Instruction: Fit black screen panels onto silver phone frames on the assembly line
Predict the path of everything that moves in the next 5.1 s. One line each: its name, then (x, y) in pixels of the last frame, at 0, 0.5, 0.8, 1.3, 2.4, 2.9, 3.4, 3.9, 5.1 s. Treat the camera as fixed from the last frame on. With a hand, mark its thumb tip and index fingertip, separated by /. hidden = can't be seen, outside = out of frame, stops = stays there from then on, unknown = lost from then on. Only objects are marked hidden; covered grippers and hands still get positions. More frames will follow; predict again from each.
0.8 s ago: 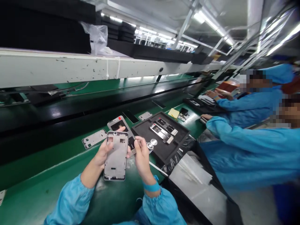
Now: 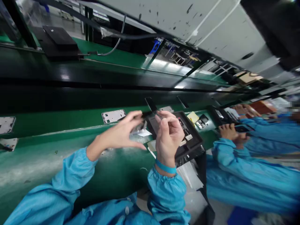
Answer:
silver phone frame: (137, 130) (104, 118) (123, 134) (128, 145) (122, 124) (127, 125) (128, 128) (124, 126) (129, 132)
black screen panel: (143, 119) (115, 95) (137, 106) (185, 142) (146, 134) (136, 132) (131, 129) (128, 127) (126, 130)
clear film with red tab: (157, 116) (125, 134) hidden hidden (143, 138) stops
left hand: (146, 151)/(146, 116) (80, 78)/(118, 87) (111, 96)/(142, 103) (102, 99)/(150, 104) (114, 104)/(117, 94) (124, 109)/(126, 101) (127, 113)/(126, 102) (121, 109)/(121, 99) (125, 101)/(137, 105)
right hand: (160, 118)/(156, 123) (129, 126)/(129, 130) (152, 118)/(130, 125) (187, 165)/(157, 140) (141, 161)/(144, 133) (133, 155)/(137, 124) (127, 148)/(130, 122) (127, 150)/(128, 122) (127, 126)/(132, 110)

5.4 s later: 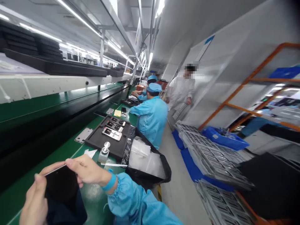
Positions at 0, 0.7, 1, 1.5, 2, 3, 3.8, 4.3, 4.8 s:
silver phone frame: (65, 197) (38, 192) (51, 176) (78, 152) (45, 161) (28, 169) (46, 159) (70, 141) (79, 131)
black screen panel: (65, 196) (39, 191) (51, 175) (78, 152) (46, 161) (29, 168) (46, 157) (71, 139) (81, 130)
small white wiping cloth: (90, 153) (90, 153) (90, 153) (90, 153) (90, 153) (64, 182) (77, 180) (85, 164) (95, 171)
right hand: (63, 158)/(72, 176) (64, 200)/(79, 210) (65, 196)/(76, 212) (96, 164)/(88, 195) (86, 169)/(83, 173) (64, 174)/(70, 181) (82, 163)/(80, 178) (90, 148)/(84, 162) (116, 168)/(108, 164)

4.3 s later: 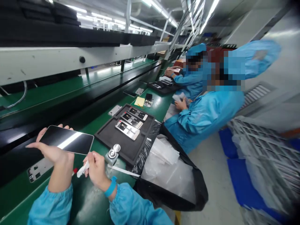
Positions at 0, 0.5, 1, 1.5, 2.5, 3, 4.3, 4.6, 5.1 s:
silver phone frame: (67, 141) (88, 124) hidden hidden hidden hidden hidden hidden hidden
black screen panel: (67, 140) (90, 122) (93, 118) stops
silver phone frame: (114, 111) (114, 111) (114, 111) (122, 105) (53, 180) (62, 204) (28, 190) (12, 223) (43, 179)
black screen panel: hidden (129, 130) (129, 130) (129, 130) (127, 132) (68, 157) (47, 148) (76, 157) (66, 184)
small white wiping cloth: (83, 169) (98, 168) stops
left hand: (25, 141)/(46, 128) (93, 106)/(91, 104) (116, 114)/(114, 110) (121, 108)/(119, 105) (6, 162)/(44, 141) (30, 183)/(81, 158) outside/(32, 148) outside/(27, 162) outside/(13, 146)
right hand: (89, 152)/(84, 164) (119, 183)/(110, 173) (147, 140)/(153, 135) (147, 140)/(150, 135) (129, 133)/(133, 134) (75, 169)/(81, 157) (70, 160)/(70, 167) (72, 169)/(68, 172) (66, 220)/(60, 181)

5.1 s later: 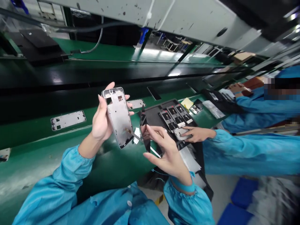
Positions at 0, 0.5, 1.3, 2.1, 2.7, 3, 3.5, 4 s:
silver phone frame: (119, 117) (120, 117) (126, 129) (119, 119) (117, 119) (116, 116) (116, 111) (131, 97)
black screen panel: (145, 130) (134, 125) (127, 128) (124, 121) (119, 120) (121, 118) (121, 111) (134, 96)
left hand: (98, 88)/(113, 81) (108, 96)/(117, 86) (117, 98)/(132, 102) (98, 84)/(112, 91) (93, 87)/(108, 91) (89, 86)/(103, 90) (89, 83)/(110, 86) (134, 77)/(131, 77)
right hand: (142, 151)/(144, 125) (134, 149)/(134, 123) (139, 123)/(130, 111) (137, 136)/(125, 150) (126, 137)/(125, 154) (124, 141)/(115, 155) (126, 139)/(121, 149) (170, 120)/(170, 118)

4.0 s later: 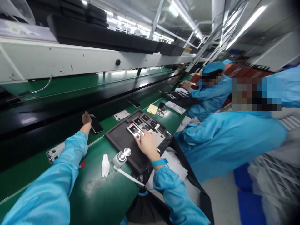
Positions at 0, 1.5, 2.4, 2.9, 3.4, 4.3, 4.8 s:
black screen panel: (96, 124) (122, 111) stops
silver phone frame: (57, 152) (86, 192) (77, 198) stops
black screen panel: (136, 131) (137, 129) (68, 155) (23, 146) (41, 148) (245, 186) (217, 173)
clear film with red tab: hidden hidden (75, 143) (81, 166) (81, 166) (84, 165) (84, 165)
left hand: (91, 106)/(90, 106) (73, 210)/(74, 193) (69, 163)/(81, 144) (17, 142)/(42, 137) (25, 137)/(51, 137) (159, 148)/(151, 132) (164, 143)/(158, 133)
right hand: (136, 137)/(137, 134) (134, 126)/(136, 132) (60, 151)/(68, 152) (81, 160)/(82, 164) (82, 157)/(82, 160) (266, 204)/(217, 175) (233, 185)/(200, 169)

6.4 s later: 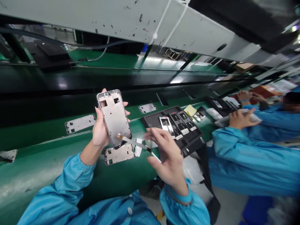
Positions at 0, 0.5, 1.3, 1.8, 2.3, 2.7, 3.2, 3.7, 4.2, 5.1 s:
silver phone frame: (114, 118) (118, 123) (111, 120) (119, 125) (119, 130) (123, 131) (127, 146) (131, 145) (136, 129) hidden
black screen panel: (152, 145) (134, 132) (137, 134) (134, 131) (124, 126) (127, 129) (130, 146) (136, 147) (144, 131) hidden
left hand: (96, 101)/(108, 88) (108, 115)/(108, 87) (105, 114)/(106, 90) (118, 124)/(116, 98) (121, 129)/(119, 103) (122, 125)/(117, 98) (119, 112)/(138, 119) (124, 110)/(133, 114) (131, 88)/(145, 92) unknown
right hand: (149, 159)/(152, 132) (135, 156)/(138, 131) (135, 157)/(135, 129) (131, 149)/(133, 121) (119, 146)/(123, 118) (125, 140)/(125, 118) (148, 124)/(130, 125) (152, 133)/(135, 141) (154, 151)/(146, 163) (183, 120)/(170, 126)

